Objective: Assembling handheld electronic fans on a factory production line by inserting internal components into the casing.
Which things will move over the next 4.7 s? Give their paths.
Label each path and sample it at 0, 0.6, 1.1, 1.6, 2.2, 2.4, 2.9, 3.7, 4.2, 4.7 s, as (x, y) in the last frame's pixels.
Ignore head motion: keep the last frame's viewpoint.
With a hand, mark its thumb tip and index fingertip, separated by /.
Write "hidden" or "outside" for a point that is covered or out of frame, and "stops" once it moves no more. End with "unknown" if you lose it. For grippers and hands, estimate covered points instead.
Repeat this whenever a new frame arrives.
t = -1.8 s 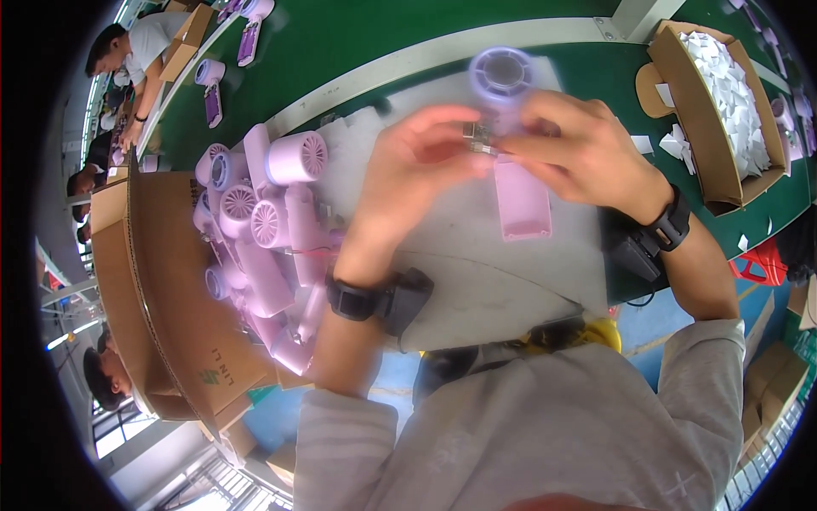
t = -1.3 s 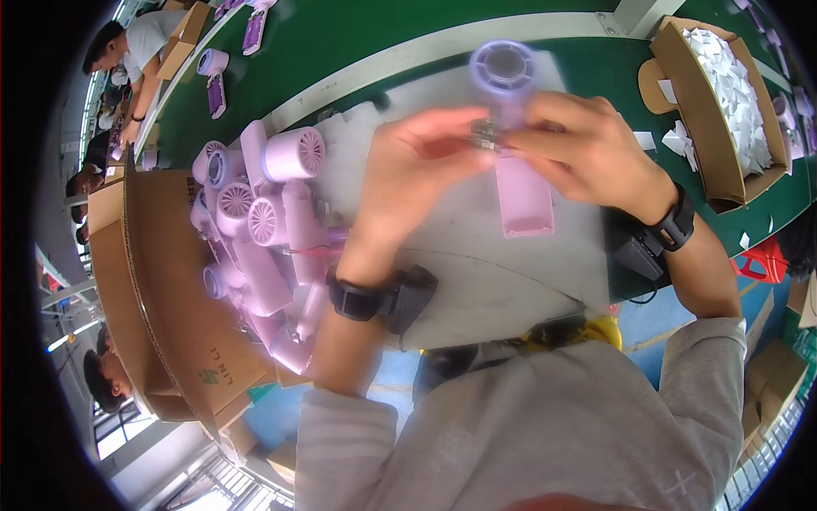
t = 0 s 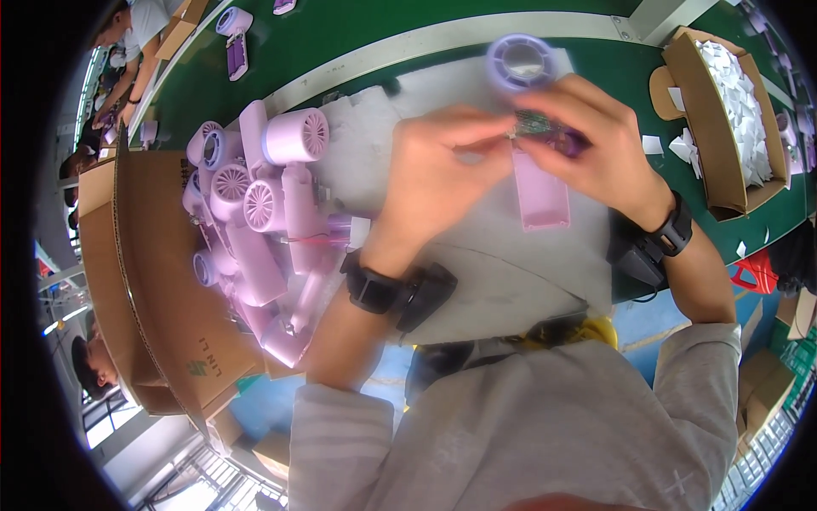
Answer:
pink handheld fan casing: (534, 151) (534, 151) (534, 151) (534, 151) (534, 151) (534, 151) (534, 151) (502, 127) stops
purple battery pack: (569, 143) (568, 146) (575, 138) (575, 143) (574, 146) (577, 140) (575, 141) (570, 140) (551, 129) (550, 130)
small green circuit board: (534, 125) (529, 125) (527, 120) (536, 129) (532, 133) (532, 129) (532, 127) (511, 114) (493, 117) (492, 116)
left hand: (506, 151)/(512, 119) (504, 147)/(518, 122) (515, 150)/(514, 109) (517, 158)/(525, 113) (516, 159)/(530, 115) (515, 157)/(529, 116) (516, 147)/(533, 111) (486, 132)/(511, 105) (480, 137)/(501, 103) (480, 137)/(501, 104)
right hand: (530, 143)/(522, 104) (534, 143)/(523, 109) (537, 130)/(528, 103) (541, 139)/(544, 120) (544, 138)/(537, 119) (541, 134)/(539, 113) (541, 133)/(544, 119) (564, 166)/(532, 118) (578, 130)/(575, 117) (578, 147)/(582, 139)

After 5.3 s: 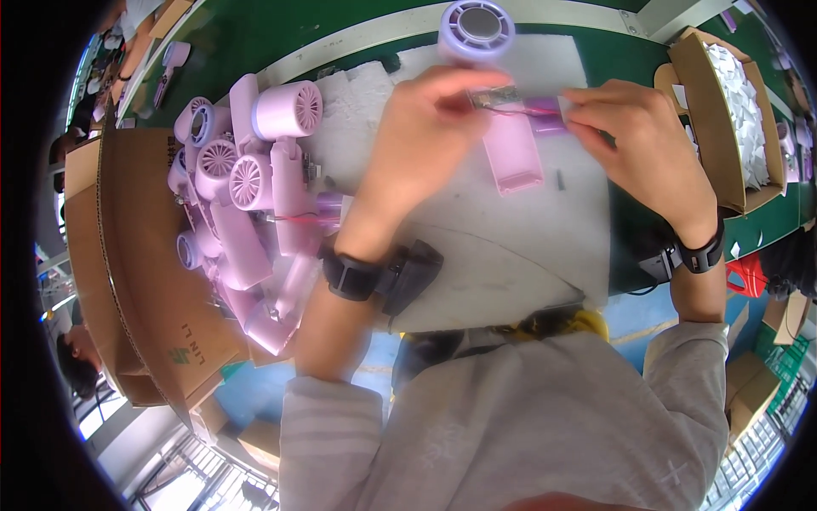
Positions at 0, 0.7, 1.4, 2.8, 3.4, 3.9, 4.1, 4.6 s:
purple battery pack: (551, 115) (558, 116) (576, 117) (567, 136) (514, 161) (518, 154) (518, 150) (517, 146)
small green circuit board: (494, 96) (497, 97) (510, 99) hidden hidden hidden hidden hidden
left hand: (481, 117)/(502, 84) (483, 118)/(506, 87) (495, 121)/(515, 90) (489, 115)/(497, 86) (479, 116)/(501, 83) (474, 112)/(510, 82) (476, 110)/(513, 79) (505, 148)/(508, 102)
right hand: (585, 126)/(582, 116) (592, 124)/(596, 118) (705, 44)/(720, 27) (594, 198)/(523, 99) (533, 202)/(507, 124) (541, 197)/(518, 138) (539, 189)/(523, 139) (527, 187)/(507, 105)

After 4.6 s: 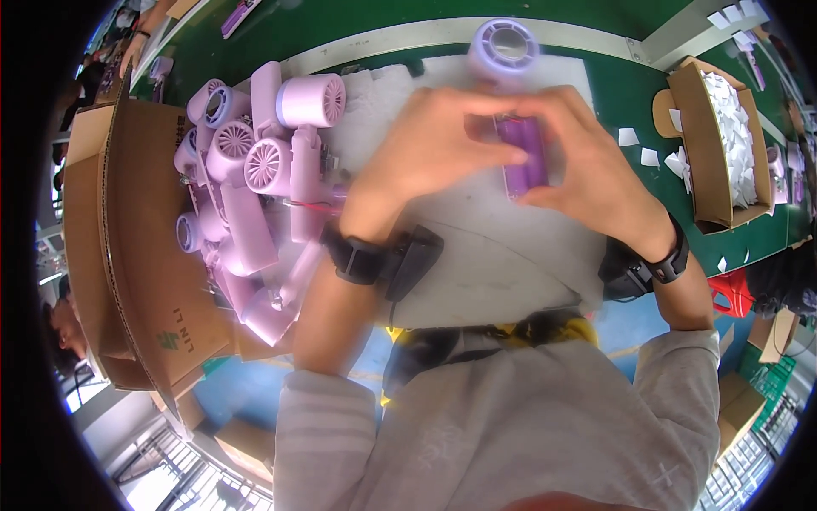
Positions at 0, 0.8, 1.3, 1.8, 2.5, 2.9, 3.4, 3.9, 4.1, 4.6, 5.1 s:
pink handheld fan casing: (516, 112) (533, 117) hidden hidden hidden hidden hidden hidden hidden hidden hidden
pink handheld fan casing: (306, 148) (306, 148) (306, 148) (306, 148) (427, 62) (525, 84) (542, 121) (551, 126) stops
purple battery pack: (523, 156) (542, 165) hidden hidden hidden hidden hidden hidden hidden hidden hidden
purple battery pack: (340, 198) (340, 198) (362, 213) (356, 171) (490, 80) (576, 135) (582, 140) (558, 162) (550, 174) (562, 159) (567, 162)
small green circuit board: hidden hidden hidden hidden hidden hidden hidden (493, 131) (495, 140) (504, 133) (519, 141)
left hand: (512, 157)/(517, 115) (542, 145)/(544, 97) (578, 171)/(584, 136) (590, 196)/(596, 165) (588, 190)/(589, 179) (535, 119)/(523, 98) (531, 165)/(534, 105) (509, 159)/(513, 130) (508, 162)/(517, 131) (506, 152)/(510, 125) (524, 162)/(529, 138)
right hand: (530, 195)/(518, 117) (553, 181)/(536, 119) (423, 199)/(396, 165) (411, 186)/(390, 165) (503, 103)/(488, 79) (580, 117)/(578, 111) (559, 147)/(557, 130) (533, 156)/(538, 146) (522, 166)/(529, 158) (529, 157)/(543, 148) (537, 162)/(544, 147)

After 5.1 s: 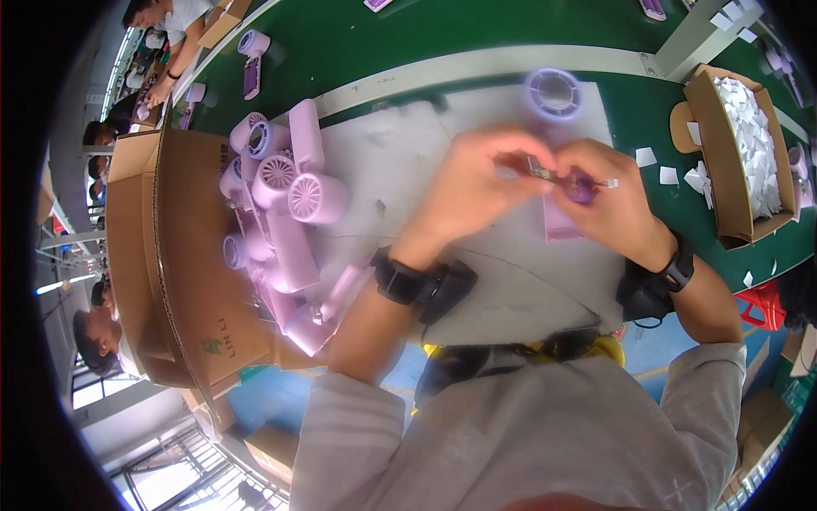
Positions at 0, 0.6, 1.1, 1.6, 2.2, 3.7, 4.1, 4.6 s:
purple battery pack: (580, 189) (592, 145) hidden hidden hidden hidden (587, 202) (587, 202)
small green circuit board: (540, 167) (521, 162) (524, 162) (528, 170) (518, 156) (532, 146) (550, 147) (554, 145)
left hand: (545, 188)/(548, 164) (526, 182)/(538, 164) (534, 179)/(538, 166) (532, 151)/(537, 156) (527, 169)/(533, 149) (520, 169)/(537, 130) (521, 168)/(540, 130) (527, 170)/(541, 144)
right hand: (558, 186)/(563, 172) (560, 150)/(568, 133) (560, 174)/(562, 165) (555, 179)/(560, 168) (555, 169)/(549, 159) (553, 172)/(544, 152) (553, 168)/(549, 128) (556, 169)/(553, 129)

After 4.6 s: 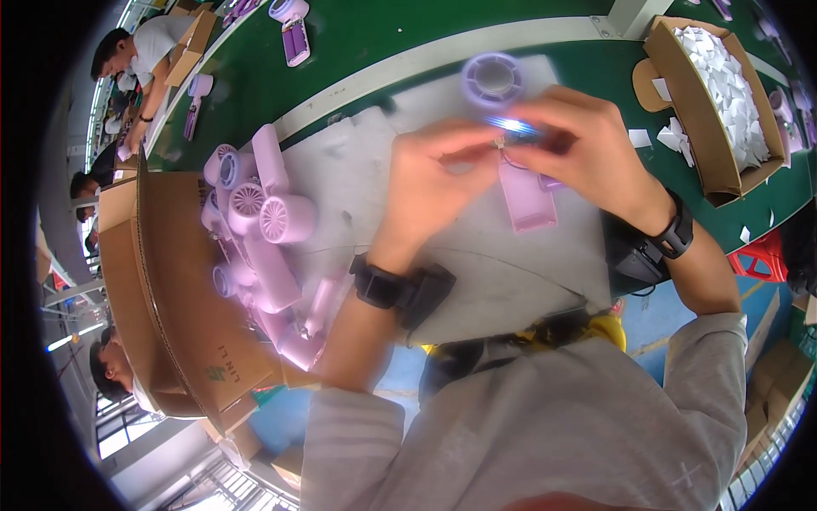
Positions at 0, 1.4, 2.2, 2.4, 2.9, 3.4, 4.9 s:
pink handheld fan casing: (514, 153) (514, 153) (514, 153) (514, 153) (485, 141) (490, 134) (499, 144)
purple battery pack: (550, 180) (550, 180) (550, 180) (550, 180) (535, 154) (536, 148) (543, 159)
small green circuit board: (514, 129) (514, 138) (515, 147) (516, 149) (489, 130) (487, 128) (502, 131)
left hand: (491, 159)/(501, 130) (499, 163)/(510, 127) (490, 156)/(519, 133) (498, 154)/(521, 136) (472, 145)/(492, 120) (477, 151)/(496, 117) (492, 152)/(510, 121)
right hand: (520, 153)/(509, 113) (525, 147)/(519, 125) (524, 149)/(533, 136) (523, 162)/(531, 145) (554, 146)/(555, 124) (570, 160)/(568, 149) (568, 164)/(576, 152)

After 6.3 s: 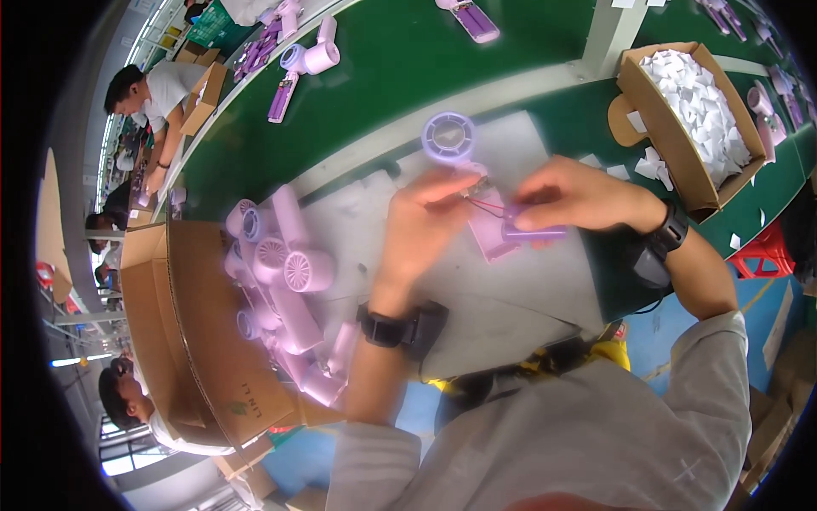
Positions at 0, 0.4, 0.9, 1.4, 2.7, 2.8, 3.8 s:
pink handheld fan casing: (477, 194) (474, 196) (477, 195) (481, 194) (491, 188) (493, 188) (506, 196)
purple battery pack: (534, 224) (524, 216) (520, 233) (503, 234) (510, 225) (512, 225) (523, 237)
small green circuit board: (476, 187) hidden hidden hidden hidden hidden (497, 208)
left hand: (467, 208)/(477, 178) (470, 207)/(475, 176) (471, 202)/(475, 174) (470, 205)/(479, 176) (485, 196)/(493, 171) (487, 196)/(494, 170) (509, 225)/(507, 185)
right hand: (527, 243)/(514, 220) (555, 271)/(482, 196) (542, 274)/(492, 209) (521, 266)/(492, 212) (529, 258)/(533, 223) (528, 256)/(533, 220) (514, 211)/(506, 201)

